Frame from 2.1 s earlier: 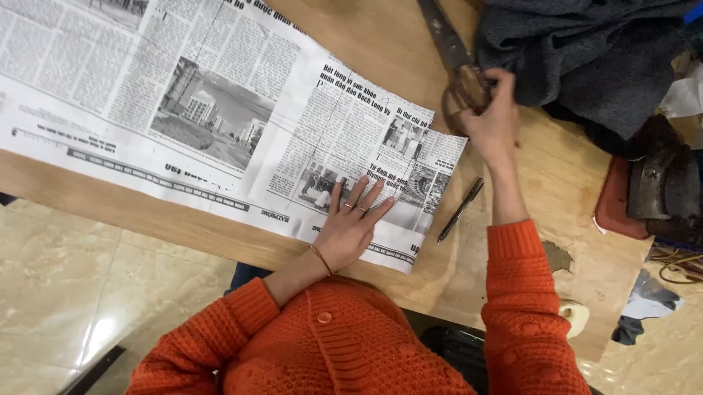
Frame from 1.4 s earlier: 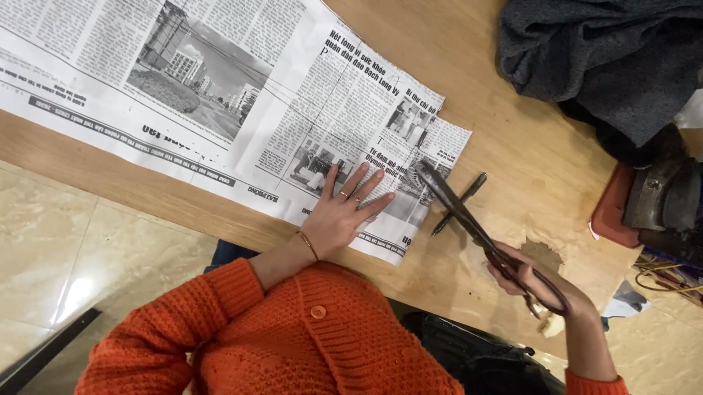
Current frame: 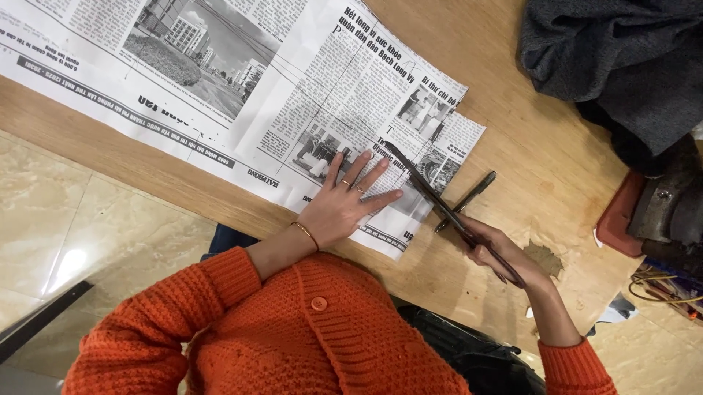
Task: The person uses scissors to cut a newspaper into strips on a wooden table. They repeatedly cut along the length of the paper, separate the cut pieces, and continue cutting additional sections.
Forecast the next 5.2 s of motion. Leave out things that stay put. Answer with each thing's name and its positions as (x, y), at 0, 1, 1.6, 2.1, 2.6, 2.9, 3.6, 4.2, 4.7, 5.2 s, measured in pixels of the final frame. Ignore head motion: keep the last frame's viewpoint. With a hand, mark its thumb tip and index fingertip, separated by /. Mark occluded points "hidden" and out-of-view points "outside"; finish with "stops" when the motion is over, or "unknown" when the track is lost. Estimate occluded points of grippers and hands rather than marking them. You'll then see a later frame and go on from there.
large metal scissors: (453, 217) (454, 212) (453, 212) (456, 211) (454, 210) (460, 212) (461, 207) (455, 209) (457, 206) (463, 200)
left hand: (364, 199)/(406, 192) (370, 203)/(404, 195) (362, 208)/(403, 190) (369, 216)/(403, 186) (363, 209)/(401, 189) (362, 207)/(402, 192) (365, 203)/(404, 192) (364, 203)/(405, 192) (366, 202)/(404, 192) (376, 200)/(404, 191)
right hand: (473, 244)/(450, 213) (467, 243)/(453, 205) (467, 241)/(454, 206) (475, 244)/(460, 211) (474, 245)/(459, 211) (478, 239)/(462, 207) (477, 229)/(457, 199) (492, 229)/(444, 229) (482, 230)/(450, 209) (481, 230)/(466, 199)

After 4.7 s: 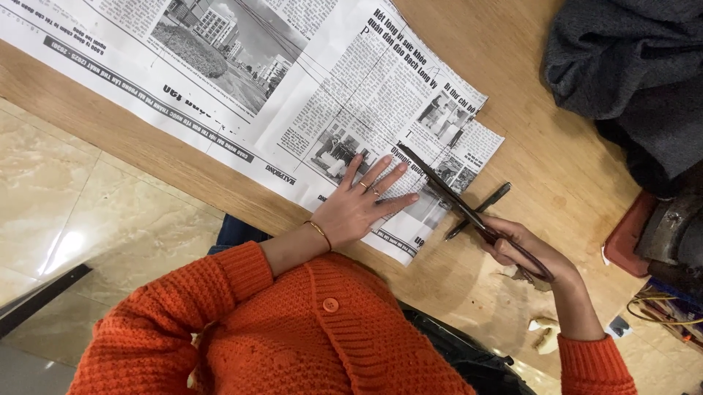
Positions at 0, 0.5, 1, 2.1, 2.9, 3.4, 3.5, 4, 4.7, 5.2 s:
large metal scissors: (470, 214) (474, 208) (467, 201) (444, 185) (429, 172) (416, 161) (416, 162) (406, 153) (387, 145) (381, 144)
left hand: (378, 204)/(418, 197) (388, 202)/(418, 195) (388, 203)/(420, 199) (364, 215)/(421, 207) (371, 219)/(420, 215) (386, 233)/(415, 221) (386, 232)/(414, 220) (385, 236)/(415, 223) (380, 240)/(408, 229) (286, 178)/(289, 144)
right hand: (495, 240)/(461, 216) (492, 239)/(477, 207) (484, 231)/(463, 199) (464, 215)/(444, 183) (443, 198)/(427, 172) (434, 187)/(415, 162) (434, 188)/(417, 165) (432, 186)/(413, 165) (407, 169)/(391, 152) (394, 164)/(377, 149)

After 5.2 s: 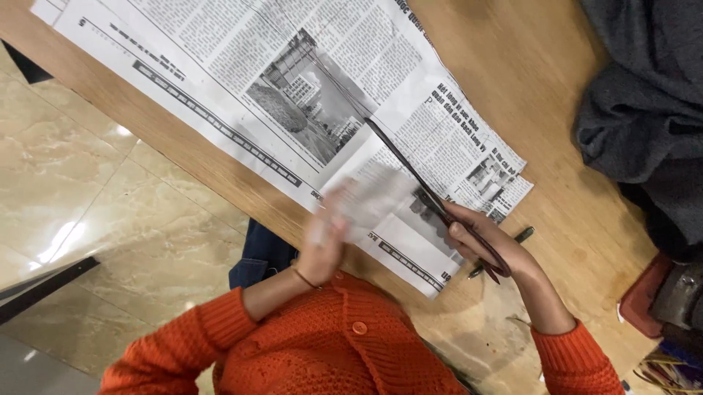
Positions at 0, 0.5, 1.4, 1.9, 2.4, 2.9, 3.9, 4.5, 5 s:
large metal scissors: (433, 197) (432, 199) (429, 200) (426, 195) (415, 182) (412, 176) (399, 155) (397, 149) (391, 136)
long newspaper strip: (275, 121) (273, 105) (270, 95) stops
left hand: (344, 222)/(350, 190) (271, 142)/(163, 124) (365, 164)/(353, 114) (364, 164)/(352, 114) (363, 169)/(352, 116) (361, 168)/(358, 121) (351, 166)/(364, 129) stops
right hand: (446, 220)/(425, 199) (445, 227)/(433, 206) (443, 227)/(429, 201) (438, 229)/(430, 202) (430, 213)/(425, 190) (426, 208)/(424, 186) (406, 176)/(404, 154) (407, 177)/(407, 157) (400, 165)/(401, 147)

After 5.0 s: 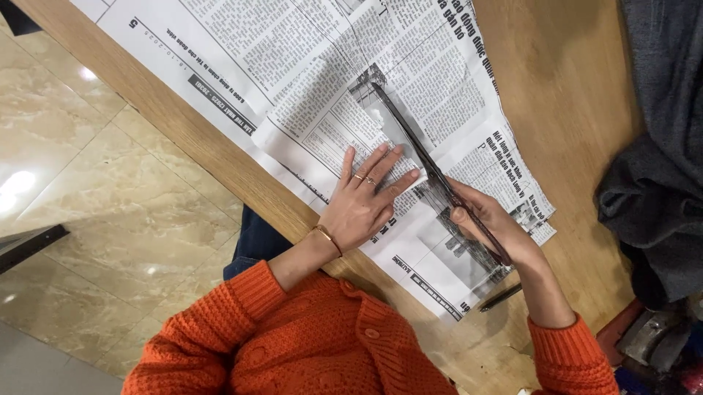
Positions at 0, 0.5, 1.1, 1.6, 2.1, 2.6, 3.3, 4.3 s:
large metal scissors: (437, 173) (434, 172) (430, 166) (428, 160) (418, 146) (409, 133) (390, 107) (382, 108)
long newspaper strip: (322, 121) (319, 119) (333, 156) stops
left hand: (394, 197)/(420, 172) (416, 211)/(430, 169) (350, 105)/(344, 50) (349, 103)/(337, 45) (347, 104)/(335, 45) (348, 105)/(331, 46) (349, 105)/(327, 44) (279, 34)/outside
right hand: (448, 209)/(441, 182) (448, 208)/(438, 183) (445, 203)/(431, 168) (444, 193)/(428, 162) (420, 168)/(415, 141) (414, 157)/(410, 135) (390, 123)/(387, 107) (381, 127)/(385, 111)

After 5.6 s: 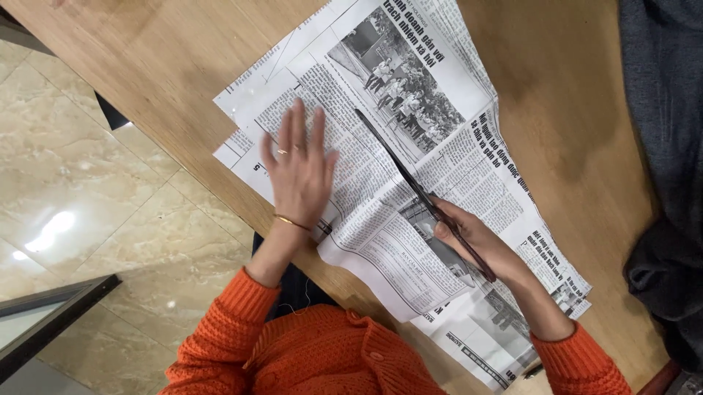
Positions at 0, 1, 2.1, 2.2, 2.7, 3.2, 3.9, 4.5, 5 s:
large metal scissors: (420, 193) (394, 164) (377, 140) (377, 140) (377, 138) (368, 128) (366, 128) (363, 125) (362, 123)
left hand: (337, 147)/(319, 107) (307, 109)/(290, 66) (288, 81)/(278, 42) (288, 81)/(278, 42) (289, 80)/(276, 41) (289, 81)/(270, 40) stops
right hand: (423, 221)/(419, 199) (395, 183)/(393, 163) (380, 165)/(377, 149) (378, 164)/(375, 147) (377, 168)/(372, 148) (356, 150)/(364, 142) (358, 149)/(362, 140) (350, 146)/(357, 146) (348, 135)/(356, 145)

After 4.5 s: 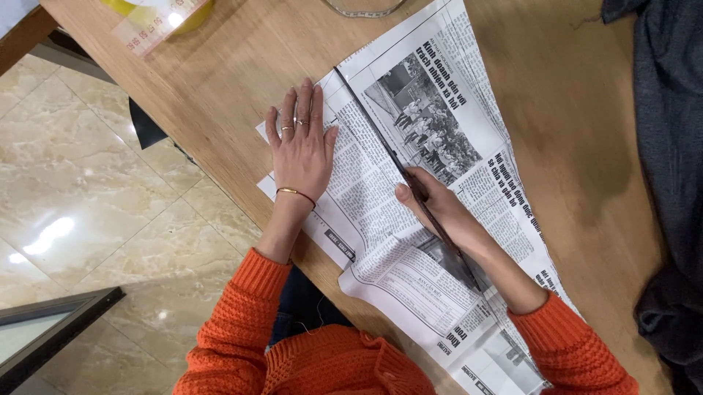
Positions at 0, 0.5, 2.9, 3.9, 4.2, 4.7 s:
large metal scissors: (401, 168) (402, 167) outside (488, 375) (473, 368) (453, 367)
large newspaper sheet: (487, 192) (487, 192) (487, 192) (497, 194) (481, 176) (563, 196)
long newspaper strip: (377, 237) (377, 237) hidden (513, 54) stops
right hand: (391, 188)/(392, 185) (391, 179)/(392, 185) outside/(521, 390) unknown

